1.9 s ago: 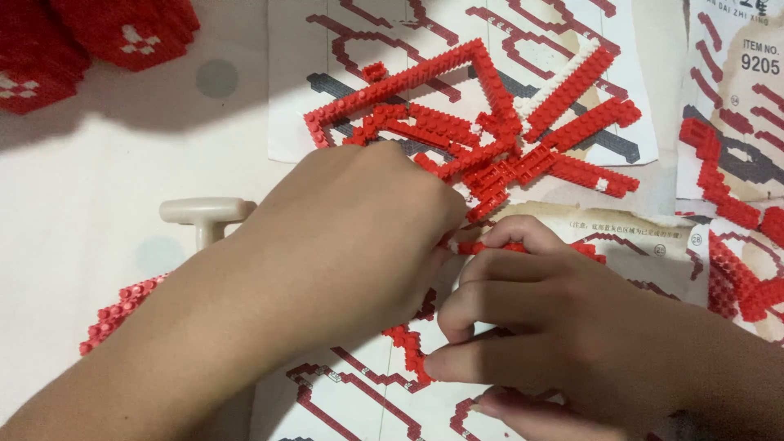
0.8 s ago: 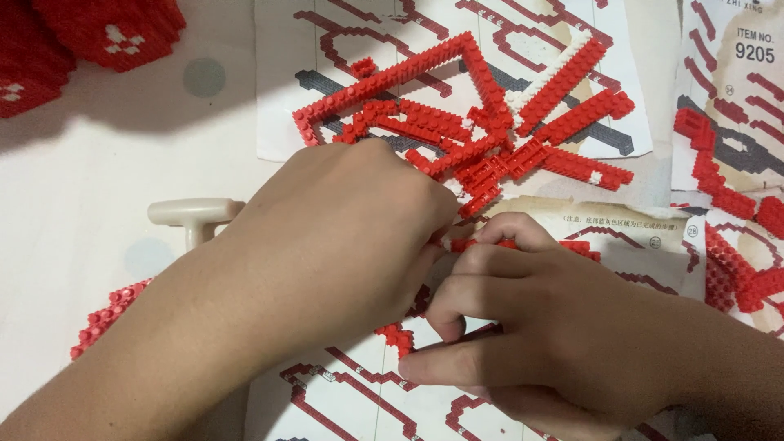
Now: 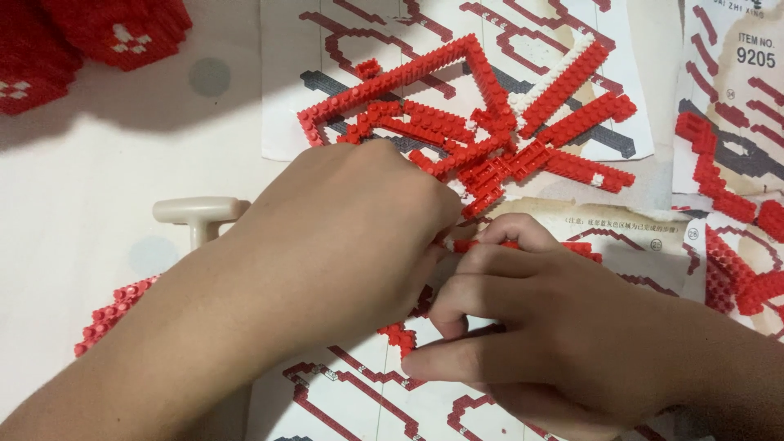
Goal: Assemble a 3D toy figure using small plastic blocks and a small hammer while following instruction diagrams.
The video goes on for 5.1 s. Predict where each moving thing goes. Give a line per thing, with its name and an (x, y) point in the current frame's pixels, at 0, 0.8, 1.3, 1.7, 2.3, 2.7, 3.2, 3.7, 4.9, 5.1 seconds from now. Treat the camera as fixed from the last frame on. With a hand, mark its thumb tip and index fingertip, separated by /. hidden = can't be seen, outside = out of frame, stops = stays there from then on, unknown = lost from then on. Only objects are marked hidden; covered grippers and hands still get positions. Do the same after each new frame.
red and white block loop with stepped ends: (418, 312) (421, 312) (422, 312) (422, 312) (405, 305) (400, 306) (406, 302) (407, 301) (386, 308) (385, 309)
left hand: (418, 238)/(392, 269) (414, 240)/(392, 269) (418, 241)/(397, 267) (413, 242)/(395, 268) (370, 230)/(347, 260) (360, 237)/(349, 257) (387, 233)/(364, 266) (398, 234)/(369, 267) (379, 227)/(349, 244) (346, 240)/(350, 256)
right hand: (480, 348)/(412, 378) (480, 335)/(417, 354) (476, 341)/(419, 354) (477, 342)/(419, 354) (472, 336)/(418, 358) (460, 348)/(413, 356) (472, 355)/(404, 356) (475, 350)/(407, 353) (444, 364)/(416, 358) (442, 363)/(414, 362)

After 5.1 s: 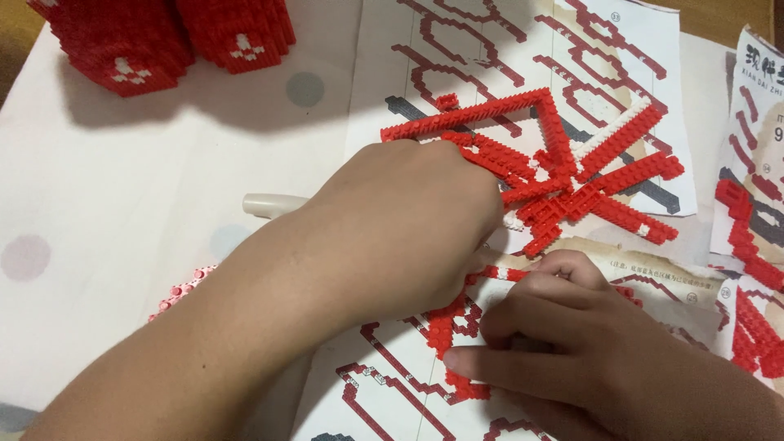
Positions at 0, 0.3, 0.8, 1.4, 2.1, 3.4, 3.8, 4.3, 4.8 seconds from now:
left hand: (418, 253)/(429, 268) (429, 254)/(432, 273) (429, 258)/(437, 285) (429, 257)/(435, 278) (434, 257)/(429, 269) (422, 263)/(431, 275) (429, 257)/(430, 271) (432, 261)/(431, 272) (424, 264)/(434, 280)
right hand: (495, 380)/(464, 376) (501, 388)/(449, 369) (491, 395)/(460, 379) (493, 383)/(481, 379) (493, 378)/(457, 375) (497, 382)/(459, 371) (500, 384)/(460, 374) (493, 388)/(482, 385) (499, 387)/(460, 378)

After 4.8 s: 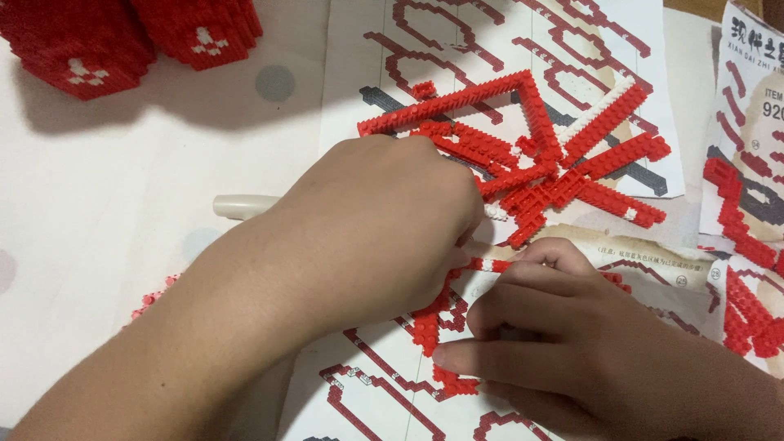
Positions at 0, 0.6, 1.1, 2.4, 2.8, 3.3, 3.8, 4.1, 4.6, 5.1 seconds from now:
left hand: (401, 255)/(409, 272) (409, 251)/(405, 265) (413, 249)/(407, 263) (402, 253)/(405, 266) (421, 250)/(403, 260) (429, 243)/(401, 266) (433, 247)/(403, 265) stops
right hand: (481, 378)/(442, 370) (479, 376)/(442, 368) (485, 379)/(443, 368) (482, 378)/(442, 368) (488, 371)/(451, 370) (495, 375)/(452, 366) (495, 371)/(455, 368) (499, 373)/(456, 367) (492, 384)/(456, 370) (491, 383)/(454, 369)

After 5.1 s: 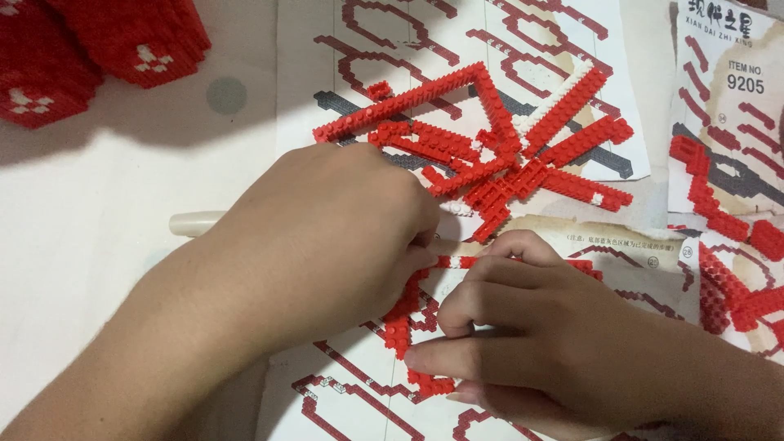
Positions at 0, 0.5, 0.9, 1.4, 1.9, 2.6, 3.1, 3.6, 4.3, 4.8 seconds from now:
red and white block loop with stepped ends: (407, 317) (406, 318) (404, 318) (400, 320) (397, 318) (410, 318) (446, 280) (492, 279) (543, 316) (546, 325)
left hand: (398, 246)/(370, 268) (390, 248)/(366, 278) (396, 242)/(361, 272) (392, 251)/(406, 276) (388, 244)/(371, 269) (369, 255)/(381, 291) (428, 283)/(391, 301) (491, 289)/(432, 278) (526, 252)/(502, 280) (518, 262)/(479, 286)
right hand: (456, 380)/(417, 369) (456, 380)/(415, 371) (456, 378)/(413, 369) (444, 389)/(438, 365) (432, 415)/(419, 351) (442, 377)/(453, 353) (469, 334)/(490, 343) (536, 265)/(538, 200) (546, 228)/(525, 253) (562, 228)/(546, 272)

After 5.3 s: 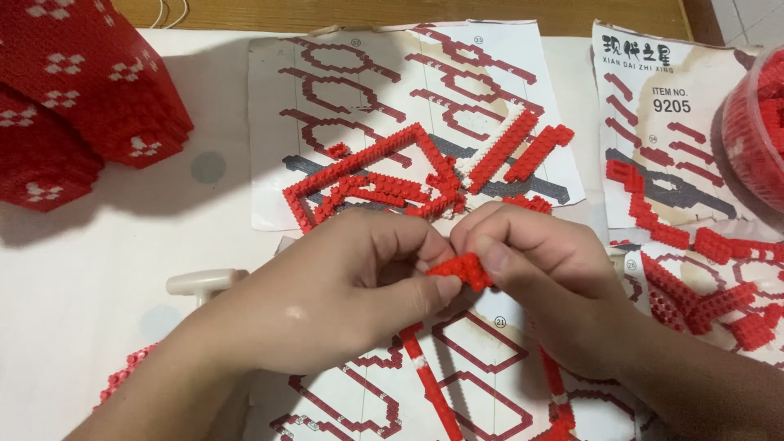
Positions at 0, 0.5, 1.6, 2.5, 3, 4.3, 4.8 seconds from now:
red and white block loop with stepped ends: (484, 337) (478, 341) (479, 346) (454, 375) (435, 383) (456, 339) (484, 326)
left hand: (457, 281)/(424, 311) (462, 254)/(436, 285) (450, 256)/(432, 292) (402, 224)/(386, 261) (323, 318)/(305, 332) (371, 313)/(356, 329) (384, 289)/(361, 317)
right hand: (486, 247)/(481, 283) (485, 258)/(452, 278) (487, 258)/(484, 292) (423, 332)/(440, 339) (409, 370)/(406, 338) (446, 394)/(430, 398) (460, 397)/(437, 354)

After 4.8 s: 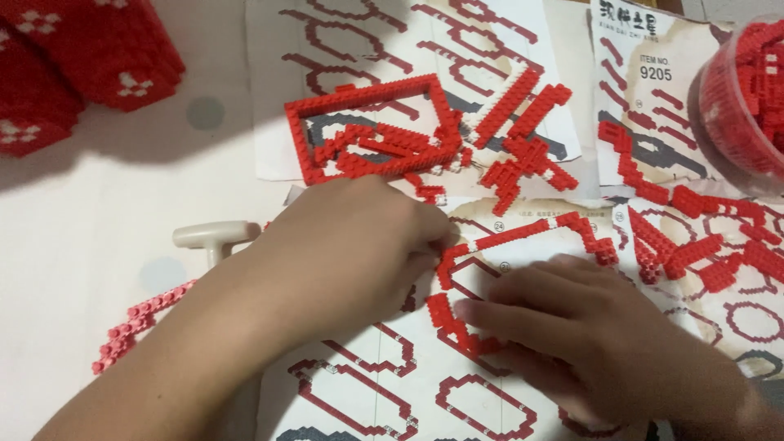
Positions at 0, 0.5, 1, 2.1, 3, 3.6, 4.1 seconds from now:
red and white block loop with stepped ends: (514, 288) (495, 270) (486, 271) (460, 285) (458, 286) (465, 283) (471, 282)
left hand: (413, 255)/(392, 282) (423, 248)/(412, 277) (435, 240)/(436, 260) (426, 247)/(417, 260) (446, 267)/(427, 257) (437, 277)/(433, 259) (437, 266)/(434, 264)
right hand: (489, 357)/(466, 317) (507, 327)/(465, 298) (507, 323)/(482, 296) (478, 329)/(463, 292) (477, 333)/(475, 283) (482, 328)/(462, 304) (497, 326)/(472, 306)

